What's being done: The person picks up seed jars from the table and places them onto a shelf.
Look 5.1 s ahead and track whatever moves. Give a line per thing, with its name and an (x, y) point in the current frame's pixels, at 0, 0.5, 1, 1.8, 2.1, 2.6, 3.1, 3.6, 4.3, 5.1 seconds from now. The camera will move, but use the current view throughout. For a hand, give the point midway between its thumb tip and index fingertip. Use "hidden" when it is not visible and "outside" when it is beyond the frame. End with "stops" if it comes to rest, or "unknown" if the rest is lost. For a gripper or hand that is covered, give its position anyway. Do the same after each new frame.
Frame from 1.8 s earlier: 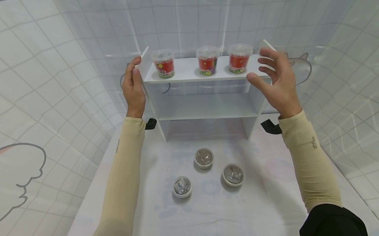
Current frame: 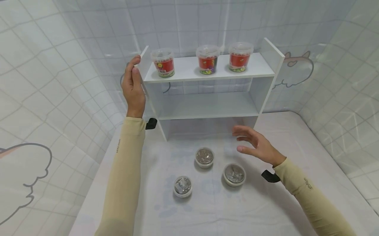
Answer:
small cream jar with silvery lid: (234, 176) (234, 176) (234, 176) (234, 175) (234, 175) (233, 173) (231, 169) (226, 162) (215, 154) (205, 141)
right hand: (232, 139) (229, 158) (232, 167) (231, 174) (231, 175) (230, 172) (228, 168) (223, 160) (212, 151) (202, 138)

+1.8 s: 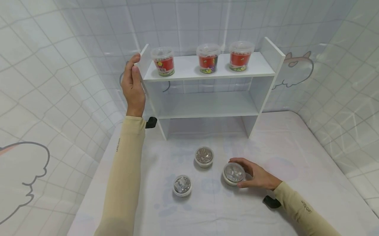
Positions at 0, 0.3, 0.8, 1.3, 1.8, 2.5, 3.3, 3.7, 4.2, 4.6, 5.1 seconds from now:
small cream jar with silvery lid: (234, 174) (233, 174) (233, 172) (231, 169) (226, 161) (215, 153) (205, 141) (202, 134) (199, 130) (194, 125) (185, 115)
right hand: (230, 174) (231, 174) (229, 172) (228, 168) (223, 160) (212, 151) (202, 137) (200, 131) (196, 126) (191, 120) (181, 111)

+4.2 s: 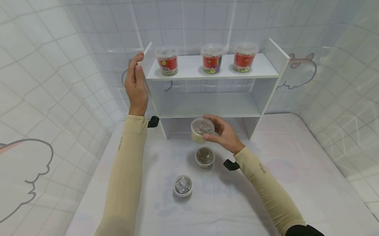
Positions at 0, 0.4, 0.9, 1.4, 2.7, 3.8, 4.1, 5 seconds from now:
small cream jar with silvery lid: (202, 130) (197, 125) (188, 115) (180, 108) (175, 100) stops
right hand: (198, 126) (194, 120) (184, 111) (177, 103) (170, 96) (177, 97) (182, 98) (185, 115)

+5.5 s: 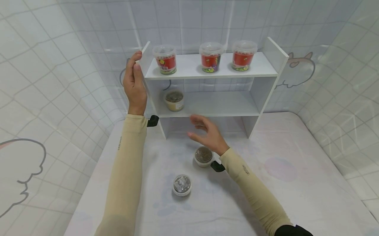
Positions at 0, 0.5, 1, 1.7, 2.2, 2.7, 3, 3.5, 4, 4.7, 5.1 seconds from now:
small cream jar with silvery lid: (203, 157) (203, 157) (203, 157) (204, 156) (204, 156) (204, 156) (205, 155) (205, 152) (206, 146) (205, 138) (204, 130)
right hand: (185, 126) (191, 135) (197, 147) (197, 155) (197, 155) (198, 155) (198, 153) (199, 151) (199, 144) (200, 135) (198, 128)

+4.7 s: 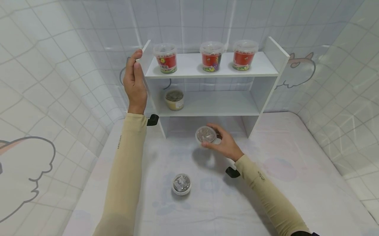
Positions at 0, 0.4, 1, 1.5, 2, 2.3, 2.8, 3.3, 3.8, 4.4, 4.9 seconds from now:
small cream jar with silvery lid: (205, 137) (204, 130) (203, 122) (205, 113) (205, 102) (203, 99) stops
right hand: (200, 135) (198, 128) (198, 119) (199, 109) (199, 97) (198, 93) (197, 93) (197, 93) (197, 93) (204, 94) (208, 98)

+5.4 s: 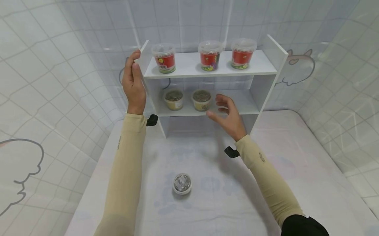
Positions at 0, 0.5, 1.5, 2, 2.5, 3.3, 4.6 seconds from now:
small white jar with foil lid: (182, 184) (182, 184) (182, 184) (182, 184) (182, 184) (183, 184) (186, 170)
right hand: (208, 104) (200, 119) (181, 164) (179, 178) (179, 184) (177, 185) (180, 172)

